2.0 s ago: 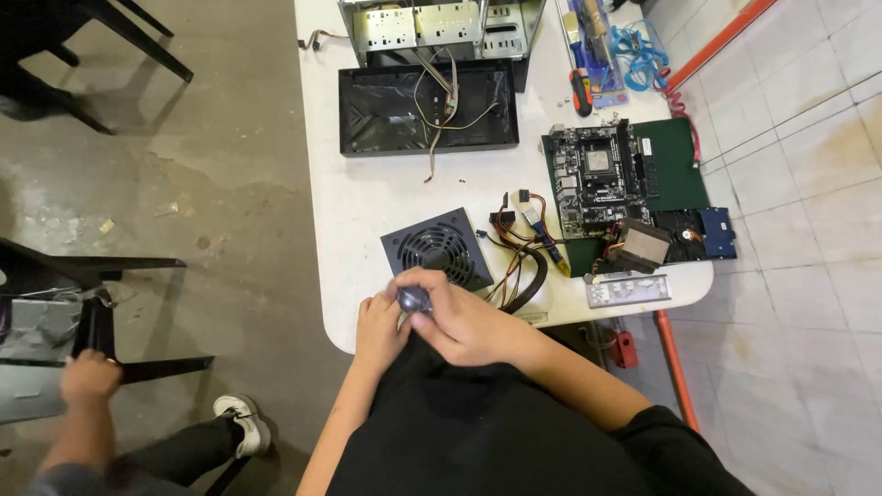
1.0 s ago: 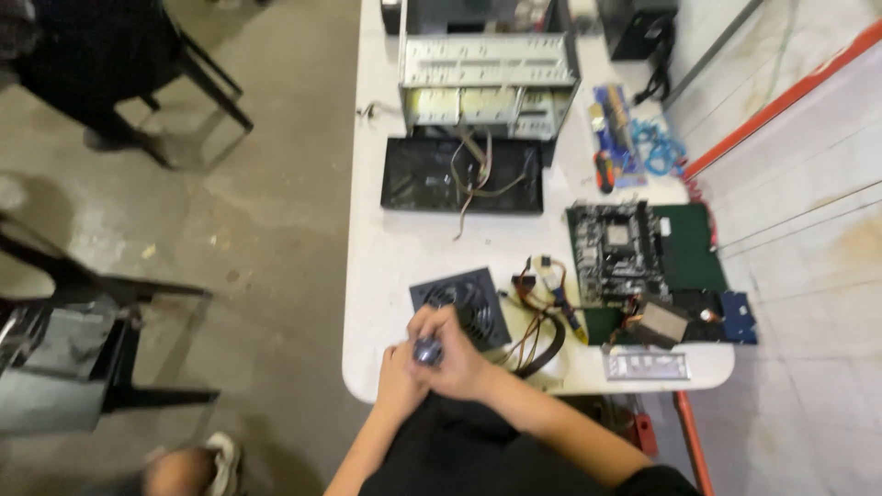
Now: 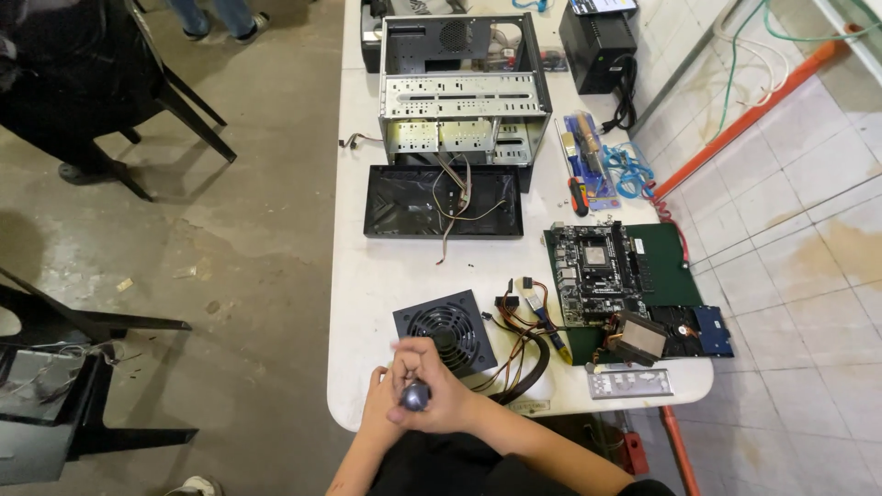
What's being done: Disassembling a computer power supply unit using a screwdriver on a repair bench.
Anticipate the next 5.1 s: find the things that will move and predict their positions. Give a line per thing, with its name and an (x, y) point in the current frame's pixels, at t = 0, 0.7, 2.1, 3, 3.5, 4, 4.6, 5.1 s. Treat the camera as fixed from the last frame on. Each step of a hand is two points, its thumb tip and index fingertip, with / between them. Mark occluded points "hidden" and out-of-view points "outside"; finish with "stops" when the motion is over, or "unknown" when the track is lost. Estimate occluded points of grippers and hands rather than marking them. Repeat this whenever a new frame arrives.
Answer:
dark-handled screwdriver: (415, 394) (415, 376) (421, 369) (641, 343) (619, 338) (561, 344) (549, 344) (538, 352)
left hand: (417, 389)/(421, 388) (419, 391)/(420, 379) (416, 393)/(424, 377) (462, 273)/(463, 269) (446, 273)/(448, 268) (486, 373)/(487, 363) stops
right hand: (385, 416)/(392, 350) (422, 389)/(412, 338) (413, 397)/(394, 375) (677, 342)/(719, 336) (649, 336)/(692, 320) (573, 341)/(603, 317) (548, 345)/(576, 316) (526, 363)/(541, 334)

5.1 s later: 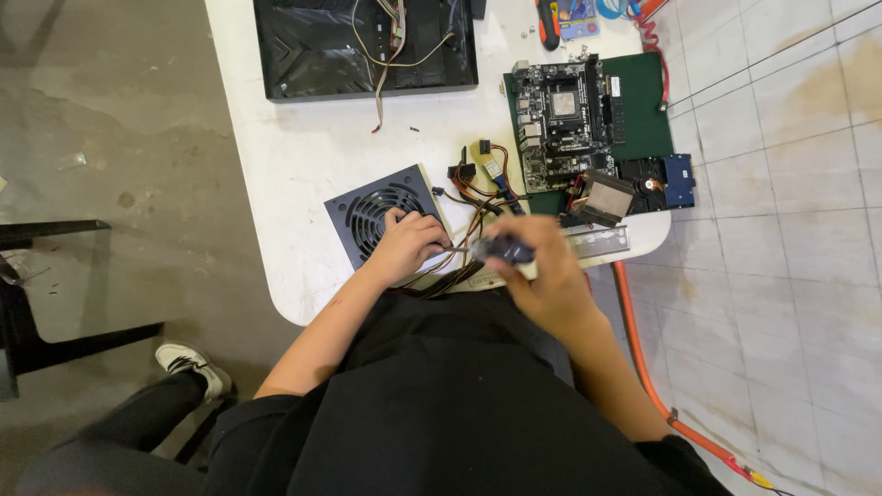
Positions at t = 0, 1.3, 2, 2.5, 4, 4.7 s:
dark-handled screwdriver: (499, 248) (495, 256) (469, 237) (456, 266) hidden hidden
black power supply unit with cables: (387, 220) (385, 221) (380, 221) (380, 219) (389, 191) (390, 187)
left hand: (445, 249)/(441, 246) (435, 261)/(439, 241) (453, 248)/(459, 245) (449, 264)/(467, 241) (410, 239)/(421, 173) (413, 241)/(420, 174)
right hand: (485, 262)/(502, 226) (481, 273)/(488, 241) (463, 258)/(440, 207) (463, 272)/(446, 298) (492, 154)/(461, 160) (452, 216)/(436, 237)

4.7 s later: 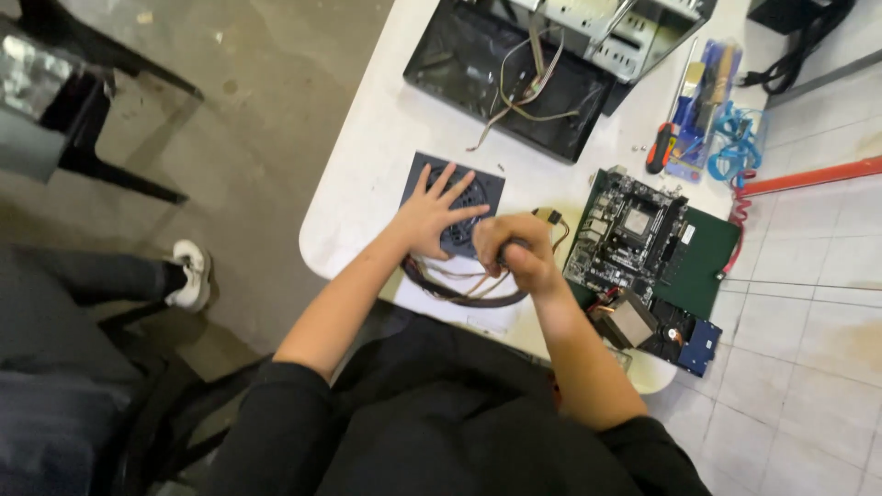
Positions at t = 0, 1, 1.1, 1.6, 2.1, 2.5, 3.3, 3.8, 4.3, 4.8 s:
dark-handled screwdriver: hidden (533, 221) (526, 224) (508, 227) (520, 228) (525, 234) (522, 239) (517, 252) (515, 250) (510, 226)
left hand: (445, 259)/(486, 209) (478, 261)/(494, 225) (476, 249)/(492, 235) (497, 255)/(495, 218) (512, 256)/(510, 214) (506, 251)/(514, 217) (511, 265)/(500, 224) (501, 255)/(508, 231) (506, 257)/(512, 243) (515, 272)/(504, 215)
right hand: (509, 253)/(481, 263) (523, 223)/(519, 210) (508, 224)/(511, 216) (483, 233)/(506, 208) (493, 241)/(504, 198) (501, 248)/(508, 185) (499, 251)/(502, 205) (498, 275)/(477, 234) (527, 253)/(508, 242) (492, 242)/(509, 199)

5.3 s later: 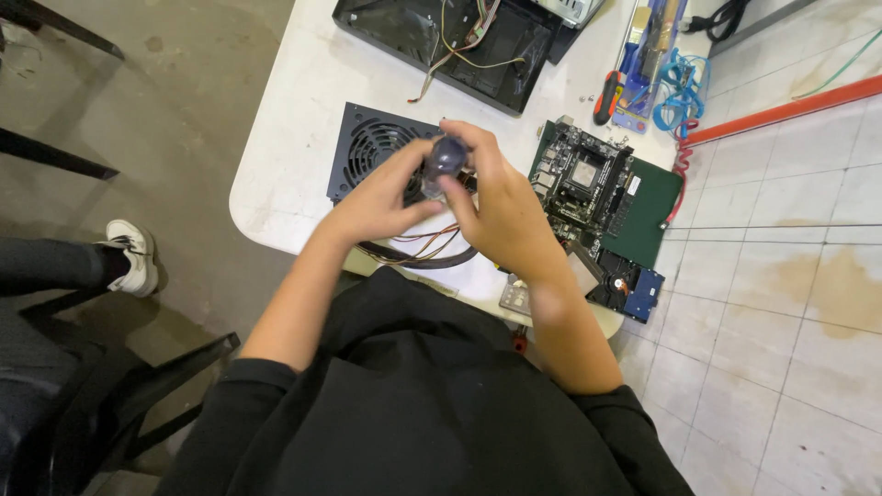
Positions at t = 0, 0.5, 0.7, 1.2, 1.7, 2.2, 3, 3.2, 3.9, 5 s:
dark-handled screwdriver: (442, 163) (452, 162) (430, 179) (464, 177) (481, 163) (500, 168) (619, 235) (619, 244) (624, 229) (434, 193)
black power supply unit with cables: (384, 158) (386, 161) (386, 161) (386, 161) (388, 160) (387, 161) (388, 167) (388, 167) (391, 172) (394, 182)
left hand: (456, 209)/(450, 150) (446, 198)/(454, 167) (453, 202)/(439, 170) (453, 198)/(456, 163) (410, 223)/(415, 206) (419, 219)/(415, 213) (457, 110)/(461, 111) (454, 103)/(457, 107) (399, 163)/(397, 106) (400, 155)/(386, 120)
right hand: (445, 178)/(446, 124) (448, 184)/(459, 109) (417, 210)/(435, 155) (427, 186)/(471, 124) (467, 175)/(507, 114) (485, 183)/(522, 119) (631, 238)/(685, 215) (634, 249)/(685, 228) (673, 204)/(661, 207) (407, 189)/(433, 176)

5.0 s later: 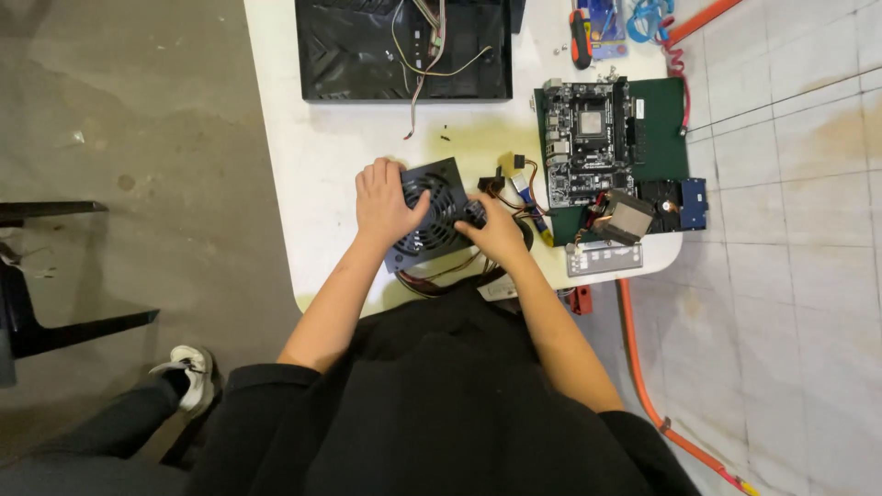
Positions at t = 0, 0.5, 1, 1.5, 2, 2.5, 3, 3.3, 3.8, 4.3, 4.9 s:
dark-handled screwdriver: (475, 215) (476, 222) (493, 225) (500, 247) (500, 234) (560, 206) (593, 208) (517, 152) (424, 139) (357, 148) (378, 150)
black power supply unit with cables: (422, 214) (424, 232) (424, 226) (421, 226) (426, 212) (425, 216) stops
left hand: (428, 196)/(402, 173) (408, 202)/(395, 193) (371, 188)/(388, 184) (368, 215)/(373, 194) (388, 224)/(394, 201) (400, 233)/(386, 200) (412, 268)/(371, 195) (398, 245)/(389, 220) stops
right hand: (452, 224)/(466, 199) (454, 232)/(466, 204) (466, 224)/(491, 213) (465, 221)/(478, 223) (460, 217)/(471, 213) (545, 161)/(542, 159) (656, 156)/(627, 155) (554, 84)/(553, 102) (409, 78)/(416, 87) (360, 132)/(331, 87) (384, 132)/(337, 99)

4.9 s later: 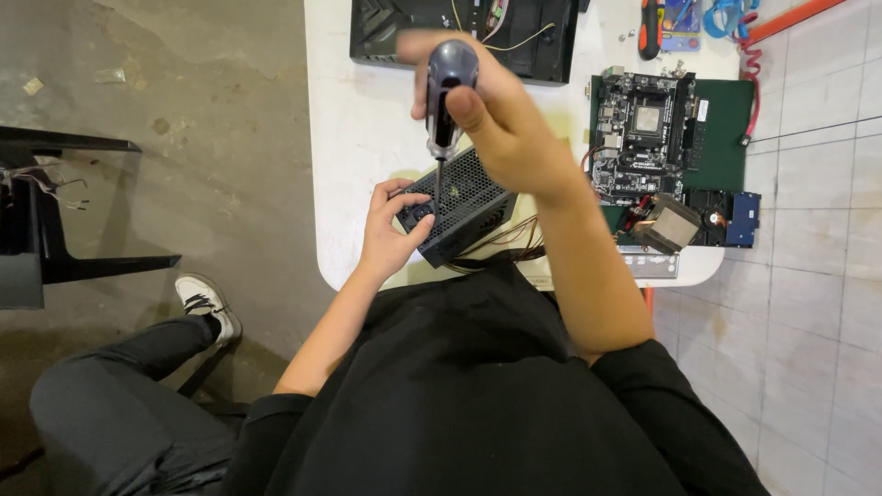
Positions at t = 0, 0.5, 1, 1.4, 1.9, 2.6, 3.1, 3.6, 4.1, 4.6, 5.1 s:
dark-handled screwdriver: (444, 117) (463, 105) (457, 109) (459, 108) (504, 110) (441, 111) (427, 114) (397, 97) (499, 105) (606, 101) (502, 167)
black power supply unit with cables: (456, 204) (456, 204) (459, 207) (458, 209) (459, 209) (454, 216) (451, 218) (432, 208) (448, 204) (444, 207) (442, 209)
left hand: (430, 217)/(427, 202) (433, 220)/(431, 205) (435, 222)/(433, 206) (435, 222)/(431, 206) (434, 223)/(432, 206) (435, 228)/(431, 211) (433, 222)/(429, 207) (395, 206)/(391, 194) (429, 229)/(424, 209) (428, 239)/(422, 220) (435, 240)/(407, 200)
right hand: (458, 97)/(406, 55) (508, 61)/(432, 61) (470, 96)/(422, 89) (497, 62)/(436, 54) (557, 92)/(494, 137) (437, 102)/(436, 31) (414, 103)/(394, 53) (374, 93)/(379, 47) (506, 82)/(516, 43) (607, 51)/(632, 6) (471, 177)/(481, 165)

